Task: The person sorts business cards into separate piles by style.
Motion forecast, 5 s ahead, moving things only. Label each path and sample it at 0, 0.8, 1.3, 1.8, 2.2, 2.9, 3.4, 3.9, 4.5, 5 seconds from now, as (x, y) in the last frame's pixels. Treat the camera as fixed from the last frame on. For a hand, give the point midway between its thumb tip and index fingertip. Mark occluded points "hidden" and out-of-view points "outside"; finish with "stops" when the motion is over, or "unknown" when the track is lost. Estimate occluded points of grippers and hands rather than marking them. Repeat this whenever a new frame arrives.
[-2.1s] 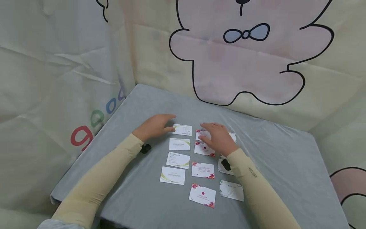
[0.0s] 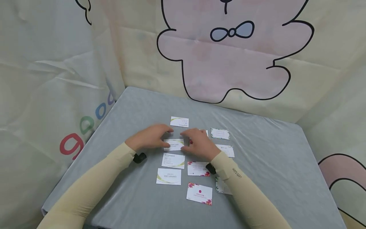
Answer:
white business card with yellow swoosh: (174, 144) (174, 145) (176, 138) (179, 121) stops
white business card with yellow swoosh: (173, 161) (173, 161) (173, 161) (173, 161) (173, 161) (173, 161) (173, 161) (173, 161) (174, 157) (179, 136)
left hand: (173, 139) (170, 146) (172, 137) (176, 120) (178, 120) (176, 121) (171, 156) (169, 162) (170, 156) (174, 136)
right hand: (183, 142) (182, 147) (185, 139) (187, 121) (188, 122) (188, 123) (184, 160) (183, 162) (184, 159) (187, 137)

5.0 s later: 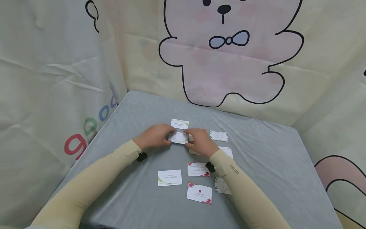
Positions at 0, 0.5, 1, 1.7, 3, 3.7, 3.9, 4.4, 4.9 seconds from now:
white business card with yellow swoosh: (179, 137) (180, 124) (181, 125) (180, 125) (180, 125) (180, 125) (180, 125) hidden hidden
white business card with yellow swoosh: (170, 177) (170, 177) (170, 177) (170, 177) (172, 178) (177, 160) (180, 140) (181, 125) (182, 125)
left hand: (174, 137) (177, 123) (178, 123) (178, 124) (167, 176) (172, 158) (175, 138) (179, 122) (180, 123)
right hand: (187, 138) (188, 124) (188, 125) (187, 126) (181, 180) (183, 161) (185, 142) (187, 125) (187, 126)

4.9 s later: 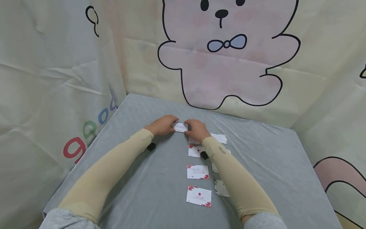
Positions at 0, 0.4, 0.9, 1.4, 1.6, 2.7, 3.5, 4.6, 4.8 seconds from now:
business card with red flowers: (193, 141) (193, 141) (203, 141) (204, 136) (204, 133) (201, 132) (201, 132) hidden hidden
business card with red flowers: (197, 151) (197, 151) (197, 151) (197, 151) (197, 151) (200, 151) (200, 151) (200, 131) (200, 131)
left hand: (179, 125) (182, 126) (199, 139) (200, 133) (200, 130) (198, 151) (197, 150) (197, 128) (198, 128)
right hand: (186, 128) (190, 131) (208, 141) (209, 137) (209, 133) (209, 152) (207, 152) (207, 132) (207, 132)

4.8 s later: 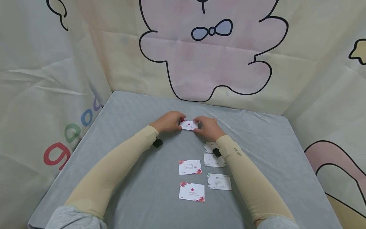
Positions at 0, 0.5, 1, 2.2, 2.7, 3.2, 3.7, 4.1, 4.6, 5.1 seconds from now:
business card with red flowers: (190, 167) (190, 167) (190, 167) (190, 156) (189, 128) stops
left hand: (186, 123) (186, 123) (185, 143) (186, 156) (186, 127) (185, 123) (186, 124) (186, 124) (187, 130) (188, 184)
right hand: (196, 126) (196, 126) (198, 149) (197, 157) (195, 129) (194, 124) (195, 125) (195, 125) (198, 130) (199, 188)

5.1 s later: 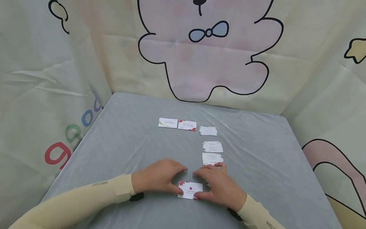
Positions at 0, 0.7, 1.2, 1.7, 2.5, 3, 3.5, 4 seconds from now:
business card with red flowers: (190, 190) (190, 186) (189, 178) (185, 144) (186, 124) stops
left hand: (186, 182) (185, 185) (183, 178) (182, 145) (184, 123) (189, 125) (205, 130) (207, 126)
right hand: (197, 186) (197, 189) (196, 181) (193, 146) (194, 125) (199, 125) (217, 130) (217, 128)

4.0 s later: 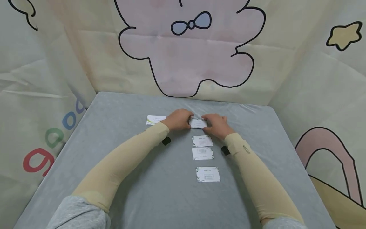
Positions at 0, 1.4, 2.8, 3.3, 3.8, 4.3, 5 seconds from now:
business card with green leaves: (202, 141) (203, 141) (198, 122) stops
left hand: (194, 121) (200, 143) (195, 122) (195, 121) (195, 123) (197, 155) (198, 154)
right hand: (205, 123) (212, 143) (206, 123) (206, 123) (206, 123) (211, 153) (211, 153)

